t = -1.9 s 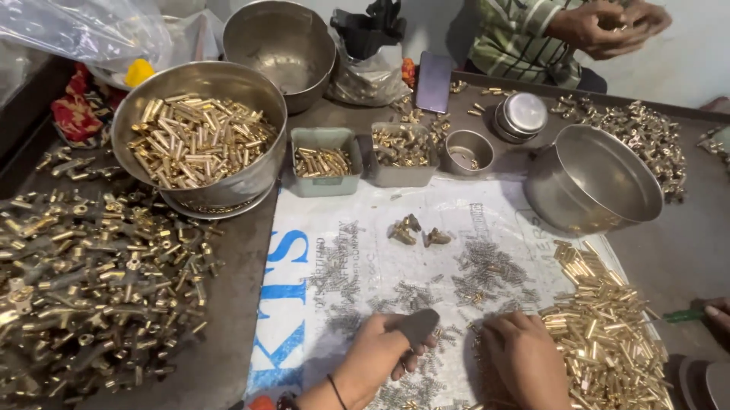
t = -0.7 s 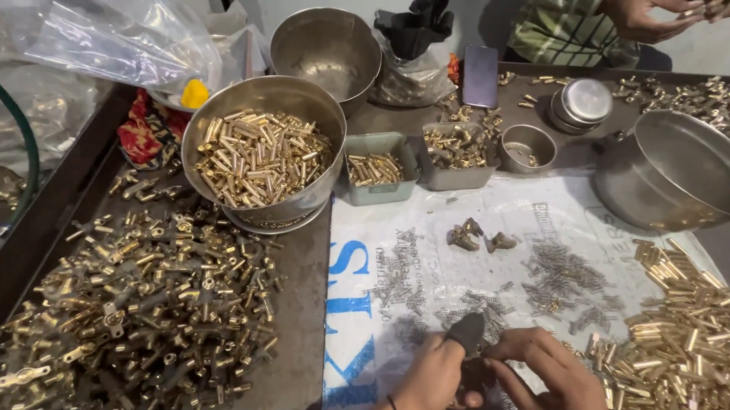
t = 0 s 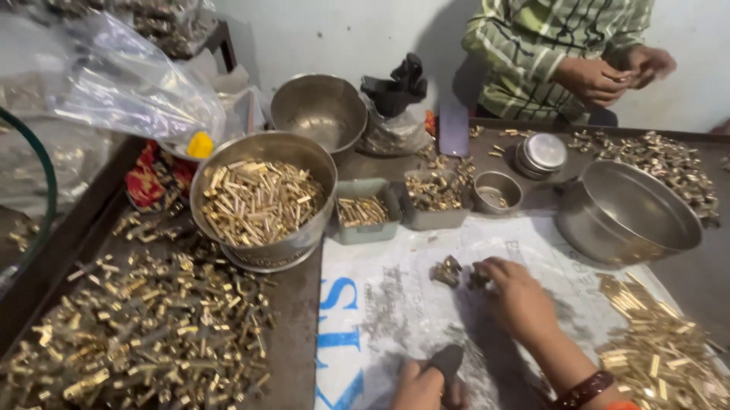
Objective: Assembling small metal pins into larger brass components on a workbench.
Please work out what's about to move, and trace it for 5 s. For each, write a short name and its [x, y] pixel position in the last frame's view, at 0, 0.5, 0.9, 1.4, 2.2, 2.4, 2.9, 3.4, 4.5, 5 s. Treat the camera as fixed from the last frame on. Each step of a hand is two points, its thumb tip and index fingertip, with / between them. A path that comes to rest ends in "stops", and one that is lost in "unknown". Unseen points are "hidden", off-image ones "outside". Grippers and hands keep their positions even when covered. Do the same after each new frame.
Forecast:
brass component: [478, 278] [467, 330] [456, 380] [470, 401] [465, 382] [463, 382] [477, 406] outside [439, 408] outside
left hand: [454, 351]/[451, 382] [456, 386]/[461, 371] [476, 405]/[480, 380] outside/[480, 402] [467, 405]/[477, 386] [476, 400]/[474, 387] outside [469, 385]/[476, 406] [437, 366]/[448, 379] [451, 367]/[465, 377]
right hand: [488, 289]/[480, 265] [498, 274]/[491, 258] [502, 290]/[500, 278] [488, 407]/[486, 394] [582, 326]/[596, 340] [522, 370]/[511, 356] [495, 393]/[487, 389] [551, 360]/[546, 350] [467, 402]/[464, 382] [470, 394]/[470, 377]

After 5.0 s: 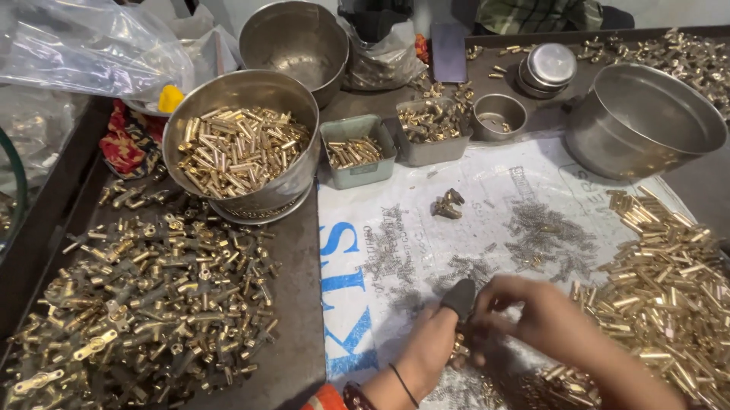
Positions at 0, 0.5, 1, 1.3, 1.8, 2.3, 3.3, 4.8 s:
brass component: [445, 210] [448, 203] [467, 311] [476, 326] [469, 315] [465, 317] [467, 317] [451, 355]
left hand: [460, 303]/[474, 310] [477, 300]/[484, 311] [495, 325]/[484, 304] [497, 342]/[491, 322] [480, 331]/[482, 315] [474, 338]/[480, 317] [487, 331]/[490, 320] [469, 318]/[484, 325]
right hand: [480, 326]/[479, 311] [454, 222]/[451, 206] [502, 245]/[507, 229] [521, 269]/[520, 252] [526, 262]/[522, 251] [516, 280]/[516, 266] [560, 288]/[568, 280] [565, 283]/[556, 273]

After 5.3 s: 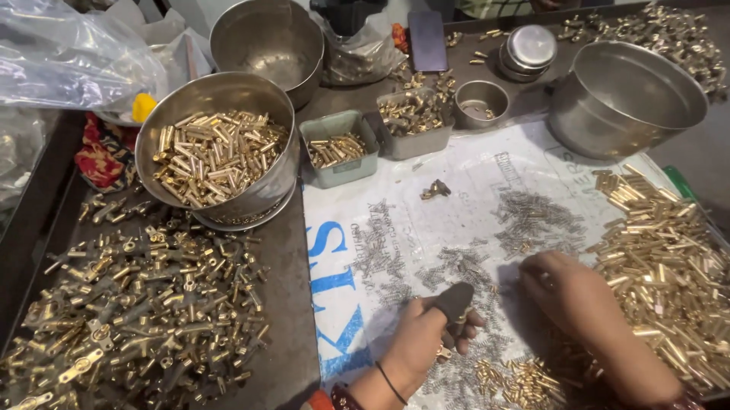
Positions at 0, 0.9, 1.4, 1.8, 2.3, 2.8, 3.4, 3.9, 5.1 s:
brass component: [436, 190] [436, 190] [436, 190] [436, 190] [443, 201] [445, 298] [450, 294] [461, 309] [472, 307]
left hand: [461, 297]/[477, 322] [454, 293]/[462, 310] [454, 296]/[464, 302] [461, 293]/[484, 306] [482, 318]/[474, 323] [468, 308]/[459, 286] [471, 306]/[463, 298] [477, 325]/[477, 303] [470, 331]/[485, 303]
right hand: [524, 280]/[521, 271] [477, 327]/[476, 309] [473, 334]/[472, 313] [491, 289]/[491, 281] [444, 206]/[442, 198] [508, 234]/[503, 226] [486, 262]/[479, 242] [478, 309]/[469, 304] [596, 234]/[598, 221]

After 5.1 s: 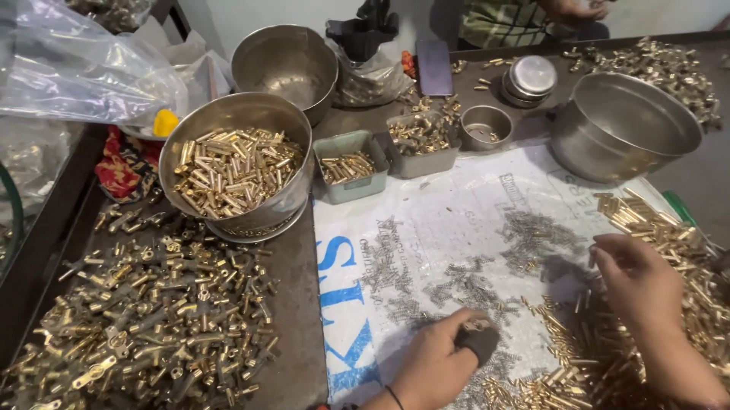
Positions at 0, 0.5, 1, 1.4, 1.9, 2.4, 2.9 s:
brass component: [476, 326] [472, 328] [473, 336] [468, 374] [458, 350] [456, 346] [449, 342]
left hand: [474, 350]/[489, 323] [484, 347]/[480, 331] [483, 353]/[497, 349] [478, 353]/[485, 359] [459, 314]/[472, 341] [455, 313]/[471, 339] [441, 299]/[461, 325]
right hand: [596, 256]/[598, 243] [498, 310]/[489, 293] [492, 337]/[484, 317] [484, 367]/[478, 327] [539, 305]/[538, 294] [526, 301]/[523, 292] [473, 347]/[472, 325]

